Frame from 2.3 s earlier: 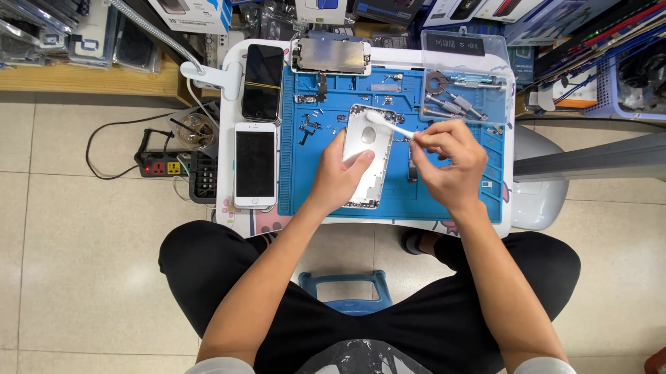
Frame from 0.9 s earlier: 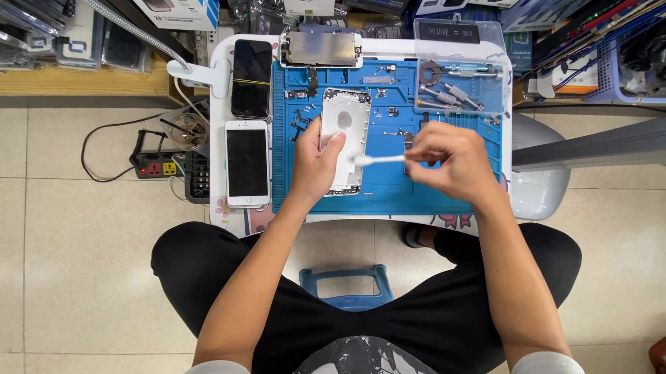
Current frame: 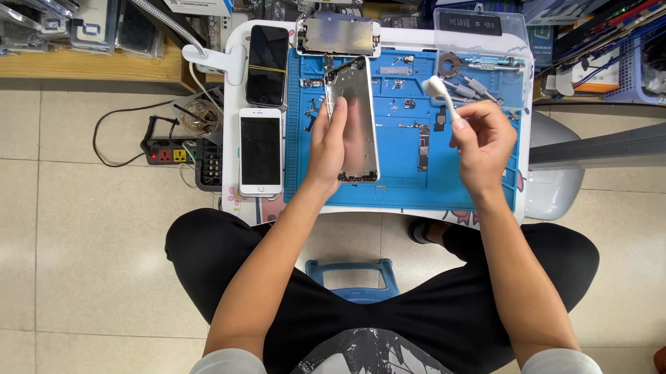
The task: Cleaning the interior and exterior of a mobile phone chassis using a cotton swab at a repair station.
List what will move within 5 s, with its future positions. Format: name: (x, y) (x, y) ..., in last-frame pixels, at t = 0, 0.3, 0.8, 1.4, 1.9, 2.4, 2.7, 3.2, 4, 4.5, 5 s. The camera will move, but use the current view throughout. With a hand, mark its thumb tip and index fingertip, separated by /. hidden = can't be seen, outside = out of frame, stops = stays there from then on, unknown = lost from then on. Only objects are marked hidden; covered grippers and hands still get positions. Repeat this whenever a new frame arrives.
silver phone chassis: (352, 119) (356, 127) (366, 139) (366, 138) (368, 136) (373, 144) (374, 142) (372, 136) (335, 118) (357, 131) (361, 133)
white toothbrush: (451, 108) (401, 150) (410, 146) (418, 145) (422, 133) (423, 129) (432, 123) (404, 156) (388, 159) (405, 125) (441, 110)
left hand: (340, 107)/(333, 101) (349, 112)/(362, 112) (363, 120)/(380, 117) (369, 112)/(380, 111) (371, 114)/(383, 108) (378, 123)/(389, 110) (378, 122)/(389, 109) (364, 119)/(355, 101) (307, 96)/(337, 65) (341, 108)/(365, 85) (355, 106)/(376, 88)
right hand: (456, 115)/(453, 116) (400, 147)/(399, 148) (405, 144)/(410, 145) (414, 143)/(417, 143) (424, 131)/(429, 132) (424, 131)/(428, 131) (432, 122)/(437, 125) (386, 159)/(390, 164) (397, 158)/(395, 157) (417, 129)/(415, 132) (450, 117)/(442, 117)

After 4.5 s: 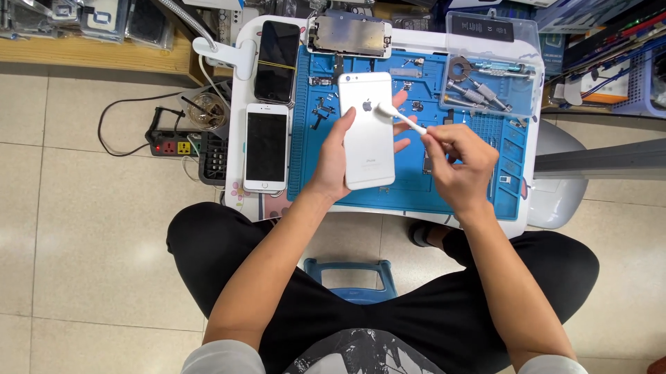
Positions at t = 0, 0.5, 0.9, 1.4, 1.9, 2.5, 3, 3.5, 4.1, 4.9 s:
silver phone chassis: (367, 130) (372, 133) (398, 152) (402, 155) (400, 156) (396, 155) (397, 155) (393, 152) (396, 155) (399, 155)
white toothbrush: (416, 127) (453, 113) (438, 125) (437, 128) (435, 129) (438, 128) (441, 126) (437, 129) (440, 129) (453, 122)
left hand: (353, 106)/(378, 85) (367, 105)/(389, 88) (386, 139)/(410, 121) (393, 147)/(419, 130) (394, 143)/(421, 126) (388, 141)/(416, 118) (388, 141)/(417, 121) (382, 137)/(407, 113) (386, 137)/(419, 119) (389, 140)/(418, 119)
right hand: (428, 131)/(426, 134) (462, 120)/(454, 120) (407, 156)/(413, 143) (406, 161)/(416, 146) (408, 161)/(413, 147) (409, 158)/(414, 149) (412, 160)/(414, 152) (407, 165)/(410, 150) (413, 162)/(414, 153) (421, 150)/(420, 154)

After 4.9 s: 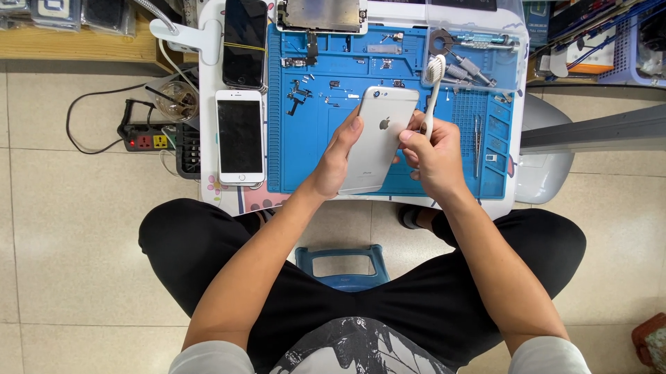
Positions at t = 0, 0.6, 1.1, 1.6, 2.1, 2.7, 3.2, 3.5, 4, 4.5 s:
silver phone chassis: (377, 139) (366, 130) (370, 133) (372, 134) (356, 124) (359, 134) (358, 143) stops
white toothbrush: (432, 101) (451, 103) (452, 103) (443, 112) (482, 121) (398, 127) (411, 108) (412, 113) (401, 122) (406, 117)
left hand: (362, 123)/(394, 99) (339, 105)/(379, 80) (346, 109)/(383, 86) (350, 114)/(379, 87) (322, 98)/(363, 71) (348, 106)/(355, 115) (351, 108)/(361, 84) (358, 116)/(368, 97) (373, 126)/(370, 124) (367, 123)/(367, 120)
right hand: (400, 133)/(400, 137) (419, 117)/(407, 125) (417, 112)/(404, 118) (407, 114)/(400, 124) (415, 128)/(416, 123) (406, 123)/(410, 128) (413, 105)/(419, 116) (415, 110)/(421, 120) (402, 119)/(407, 121) (408, 115)/(413, 112)

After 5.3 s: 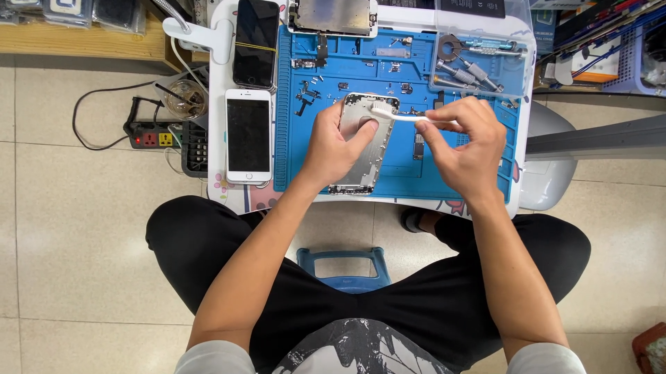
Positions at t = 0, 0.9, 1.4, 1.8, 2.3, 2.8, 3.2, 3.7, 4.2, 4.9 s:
white toothbrush: (418, 118) (451, 103) (441, 107) (427, 112) (408, 123) (410, 124) (418, 119) (412, 125) (404, 117) (409, 117)
left hand: (376, 124)/(379, 120) (381, 120)/(376, 101) (372, 124)/(373, 109) (374, 117)/(379, 83) (375, 125)/(382, 92) (377, 135)/(389, 106) (374, 125)/(384, 96) (391, 136)/(391, 109) (378, 116)/(381, 101) (368, 109)/(376, 98)
right hand: (418, 118)/(424, 113) (443, 113)/(424, 119) (450, 112)/(432, 113) (434, 110)/(431, 106) (408, 125)/(408, 119) (413, 124)/(412, 116) (420, 119)/(423, 110) (411, 129)/(427, 126) (416, 124)/(420, 107) (421, 119)/(422, 109)

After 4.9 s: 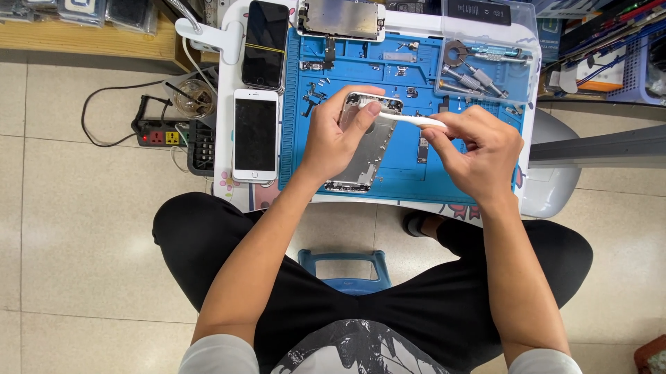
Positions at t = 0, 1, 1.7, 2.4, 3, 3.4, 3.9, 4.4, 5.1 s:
silver phone chassis: (363, 142) (359, 144) (357, 143) (368, 131) (355, 132) (359, 135) (355, 134) (351, 134) (348, 133)
white toothbrush: (414, 119) (413, 118) (414, 115) (387, 130) (399, 113) (392, 125) (408, 118) (382, 160) (379, 146)
left hand: (375, 110)/(382, 101) (376, 117)/(378, 95) (376, 122)/(381, 99) (332, 83)/(358, 53) (328, 78)/(363, 52) (337, 83)/(369, 56) (331, 81)/(368, 61) (326, 79)/(367, 64) (316, 78)/(358, 67)
right hand: (426, 122)/(427, 112) (423, 121)/(420, 118) (425, 117)/(422, 116) (398, 138)/(392, 135) (414, 123)/(407, 126) (404, 134)/(400, 138) (419, 127)/(417, 138) (395, 164)/(392, 167) (391, 149)/(389, 151)

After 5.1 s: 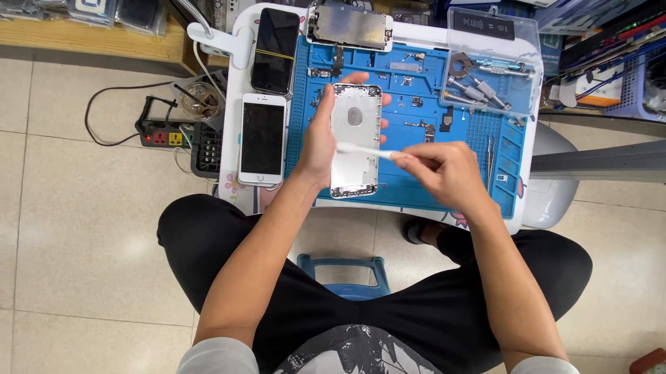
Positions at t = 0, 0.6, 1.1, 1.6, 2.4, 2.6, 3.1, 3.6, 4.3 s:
silver phone chassis: (356, 140) (342, 128) (342, 125) (338, 122) (326, 116) (332, 121) (340, 125) (358, 142) (363, 148)
white toothbrush: (386, 154) (379, 173) (379, 181) (396, 174) (406, 160) (397, 170) (406, 131) (405, 137) (437, 120)
left hand: (327, 86)/(368, 76) (306, 77)/(341, 61) (305, 75)/(343, 60) (299, 72)/(337, 56) (285, 67)/(325, 48) (295, 70)/(333, 55) (299, 72)/(339, 57) (331, 82)/(375, 79) (353, 88)/(396, 92)
right hand: (398, 157)/(395, 158) (389, 178)/(384, 188) (387, 185)/(389, 199) (406, 177)/(402, 184) (415, 163)/(409, 164) (405, 173)/(403, 175) (417, 135)/(413, 134) (414, 141)/(414, 140) (447, 122)/(448, 122)

